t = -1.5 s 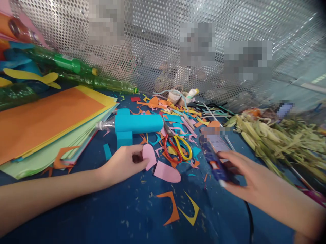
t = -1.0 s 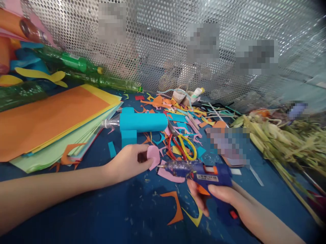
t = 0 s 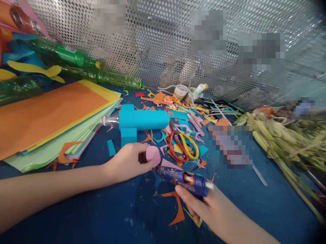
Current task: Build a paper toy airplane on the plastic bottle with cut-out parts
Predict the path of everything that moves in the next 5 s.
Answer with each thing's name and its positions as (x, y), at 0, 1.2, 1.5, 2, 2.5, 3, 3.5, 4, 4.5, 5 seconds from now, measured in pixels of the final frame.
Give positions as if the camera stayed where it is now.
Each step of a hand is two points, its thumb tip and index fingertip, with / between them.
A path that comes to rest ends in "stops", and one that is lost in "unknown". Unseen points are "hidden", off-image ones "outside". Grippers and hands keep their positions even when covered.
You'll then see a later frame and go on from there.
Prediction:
dark blue hot glue gun: (184, 180) (184, 181) (188, 176) (190, 175) (217, 168) (206, 151) stops
folded pink paper cut-out: (153, 156) (153, 155) (153, 155) (153, 155) (153, 155) (152, 154) (152, 153) (153, 156) (157, 165) (158, 164)
flat rounded pink paper cut-out: (169, 165) (169, 165) (169, 165) (169, 165) (169, 165) (169, 165) (169, 165) (176, 176) (177, 189) (175, 189)
left hand: (154, 160)/(151, 161) (154, 159)/(147, 163) (153, 161)/(152, 161) (153, 160)/(149, 162) (152, 160)/(148, 163) (150, 158)/(153, 157) (150, 158)/(150, 159) (152, 160)/(153, 162) (158, 169)/(155, 169) (156, 169)/(154, 170)
right hand: (177, 186)/(178, 194) (177, 187)/(181, 198) (181, 182)/(185, 197) (182, 181)/(182, 190) (201, 173)/(204, 180) (202, 157)/(203, 145) (188, 161)/(185, 152) (177, 165)/(176, 166) (172, 175)/(178, 173) (169, 174)/(173, 176)

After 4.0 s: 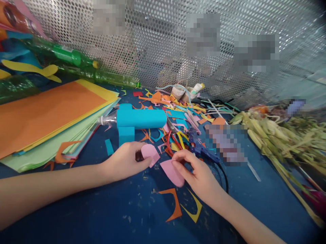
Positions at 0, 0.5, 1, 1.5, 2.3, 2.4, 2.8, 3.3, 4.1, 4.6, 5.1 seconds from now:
folded pink paper cut-out: (150, 154) (155, 163) (155, 162) (155, 162) (159, 165) (159, 165) (162, 170) (163, 171) (169, 156) (173, 165) (170, 150)
flat rounded pink paper cut-out: (173, 173) (173, 185) (172, 186) (171, 187) (171, 187) (170, 188) (171, 189) (172, 191) (164, 192) (170, 201) (157, 175)
left hand: (149, 158)/(150, 160) (155, 166)/(153, 167) (153, 167)/(152, 168) (153, 168)/(152, 169) (155, 174)/(156, 174) (155, 174)/(156, 174) (155, 174)/(158, 177) (156, 175)/(156, 179) (155, 169)/(161, 165) (155, 174)/(162, 170) (156, 160)/(157, 154)
right hand: (174, 163)/(173, 163) (169, 172)/(175, 170) (167, 172)/(170, 173) (165, 170)/(170, 173) (167, 172)/(162, 173) (168, 173)/(161, 173) (170, 172)/(166, 177) (171, 171)/(164, 169) (174, 176)/(170, 173) (173, 181)/(176, 179) (174, 169)/(172, 166)

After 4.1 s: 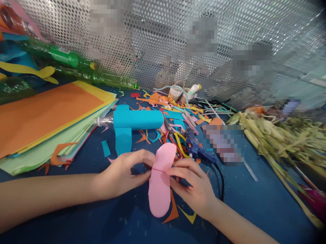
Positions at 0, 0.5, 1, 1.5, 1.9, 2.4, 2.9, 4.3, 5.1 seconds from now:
dark blue hot glue gun: (196, 148) (196, 148) (196, 148) (196, 148) (196, 148) (195, 147) (213, 142) (191, 175) (191, 177)
folded pink paper cut-out: (165, 157) (169, 165) (167, 151) (170, 153) (169, 157) (168, 153) (167, 153) (170, 156) (167, 153)
flat rounded pink paper cut-out: (159, 193) (165, 201) (153, 176) (150, 178) (142, 168) (142, 164) (142, 162) (147, 173) (151, 169)
left hand: (151, 170)/(157, 166) (151, 175)/(157, 171) (152, 160)/(153, 155) (152, 159)/(155, 160) (156, 164)/(153, 159) (153, 164)/(151, 156) (154, 164)/(152, 154) (155, 163)/(152, 161) (153, 156)/(153, 154)
right hand: (170, 176)/(166, 174) (169, 182)/(172, 180) (170, 170)/(168, 167) (168, 173)/(163, 173) (181, 167)/(176, 164) (200, 155)/(197, 142) (202, 148)/(202, 146) (179, 178)/(184, 183) (181, 181)/(185, 185)

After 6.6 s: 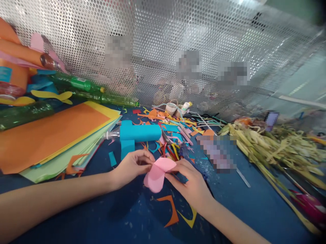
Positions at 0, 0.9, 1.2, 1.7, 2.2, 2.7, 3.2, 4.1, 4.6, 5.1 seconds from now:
dark blue hot glue gun: (188, 161) (188, 167) (188, 167) (188, 161) (198, 131) (181, 126) (170, 126) (180, 128) (186, 138) (182, 142)
folded pink paper cut-out: (164, 165) (165, 126) (163, 125) (156, 114) (149, 112) (144, 109) (145, 110) (146, 111) (147, 112) (151, 114)
flat rounded pink paper cut-out: (155, 179) (158, 147) (160, 147) (153, 132) (151, 127) (148, 122) (149, 124) (150, 125) (151, 127) (152, 131)
left hand: (157, 166)/(153, 163) (157, 135)/(153, 125) (160, 136)/(160, 135) (153, 124)/(155, 123) (151, 119)/(151, 116) (147, 117)/(147, 115) (148, 118)/(147, 117) (148, 118)/(148, 117) (148, 119)/(148, 117) (152, 122)/(153, 119)
right hand: (167, 174)/(167, 173) (167, 137)/(164, 138) (170, 139)/(168, 141) (194, 172)/(190, 161) (191, 136)/(186, 142) (169, 128)/(174, 144) (161, 129)/(170, 146) (172, 126)/(178, 142) (188, 144)/(186, 132) (169, 123)/(168, 117)

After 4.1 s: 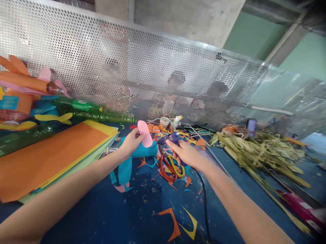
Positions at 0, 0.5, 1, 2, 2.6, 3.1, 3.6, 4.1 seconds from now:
dark blue hot glue gun: (172, 142) (180, 149) (176, 153) stops
folded pink paper cut-out: (143, 127) (144, 129) (147, 130) (152, 139) (153, 140) stops
flat rounded pink paper cut-out: (147, 140) (148, 142) (149, 146) (157, 153) (156, 154) (154, 151) (154, 154) (154, 154)
left hand: (145, 134)/(145, 133) (146, 135)/(145, 133) (149, 137)/(150, 134) (145, 146)/(147, 138) (146, 144)/(149, 140) (151, 145)/(151, 142) stops
right hand: (166, 140)/(172, 154) (183, 155)/(179, 144) (164, 138)/(163, 132) (157, 141)/(154, 140) (157, 143)/(157, 143) (156, 143)/(157, 144) (162, 142)/(158, 140) (157, 144)/(158, 144)

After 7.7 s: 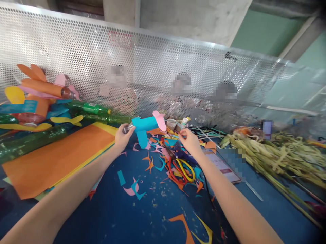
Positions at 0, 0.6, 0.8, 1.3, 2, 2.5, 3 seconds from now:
folded pink paper cut-out: (158, 116) (161, 116) (159, 113) (160, 121) (157, 115) (164, 125) (165, 130)
flat rounded pink paper cut-out: (162, 125) (162, 126) (160, 122) (162, 130) (160, 125) (165, 134) (166, 143)
plastic bottle airplane wrapped in blue paper: (145, 124) (145, 128) (145, 128) (147, 130) (145, 128) (151, 135) (151, 137)
wide blue paper strip: (171, 142) (171, 142) (171, 142) (171, 142) (177, 125) (164, 176) (160, 184)
left hand: (134, 128)/(131, 126) (127, 125)/(130, 126) (126, 125)/(130, 127) (128, 126)/(131, 128) (126, 126)/(129, 127) (133, 131)/(136, 132) (134, 131)/(137, 130)
right hand: (180, 135)/(180, 133) (188, 133)/(187, 135) (189, 133)/(187, 135) (172, 136)/(172, 134) (179, 120)/(179, 120) (163, 160)/(165, 158) (160, 170)/(156, 171)

